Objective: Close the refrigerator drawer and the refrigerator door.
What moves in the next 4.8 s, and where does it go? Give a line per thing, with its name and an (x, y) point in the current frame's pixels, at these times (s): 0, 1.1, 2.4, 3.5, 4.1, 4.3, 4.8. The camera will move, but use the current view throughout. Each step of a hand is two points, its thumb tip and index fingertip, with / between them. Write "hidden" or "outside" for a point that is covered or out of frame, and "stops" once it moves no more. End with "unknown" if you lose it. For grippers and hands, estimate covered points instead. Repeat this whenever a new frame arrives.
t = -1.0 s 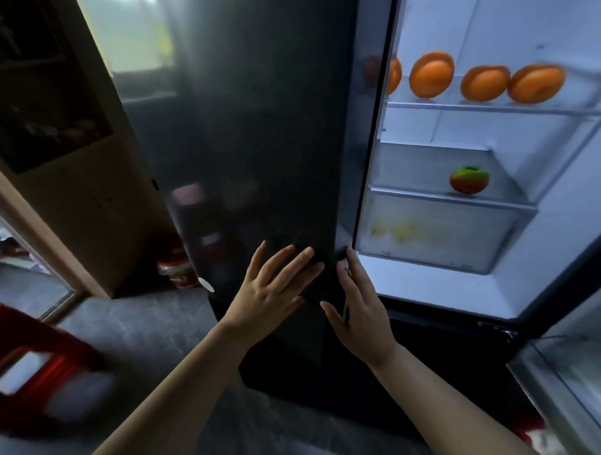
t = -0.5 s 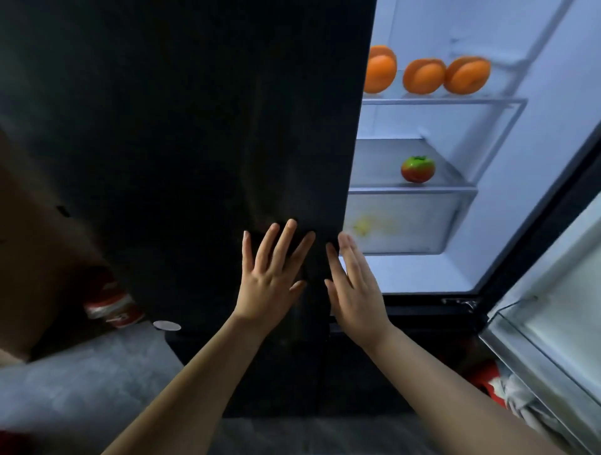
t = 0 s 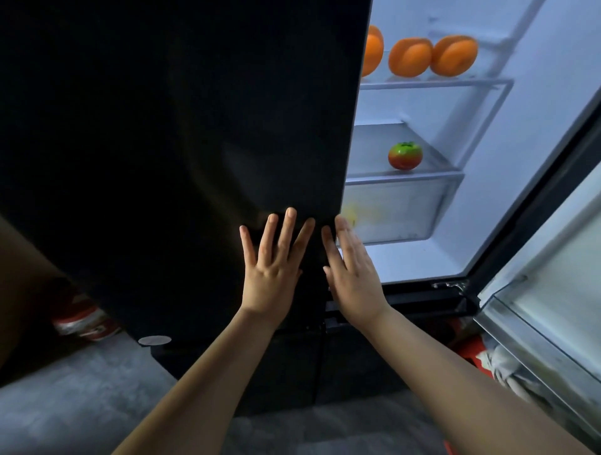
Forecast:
black refrigerator door: (188, 159) (218, 187) stops
black refrigerator door: (554, 281) outside outside (583, 219) (520, 170) (501, 159) (469, 163)
left hand: (295, 268)/(304, 219) outside outside (448, 400)/(448, 343) (385, 338)/(390, 289) (367, 308)/(369, 262) (353, 284)/(355, 240)
right hand: (327, 265)/(328, 226) outside outside (479, 392)/(493, 333) (429, 328)/(430, 280) (409, 307)/(408, 260) (399, 288)/(397, 242)

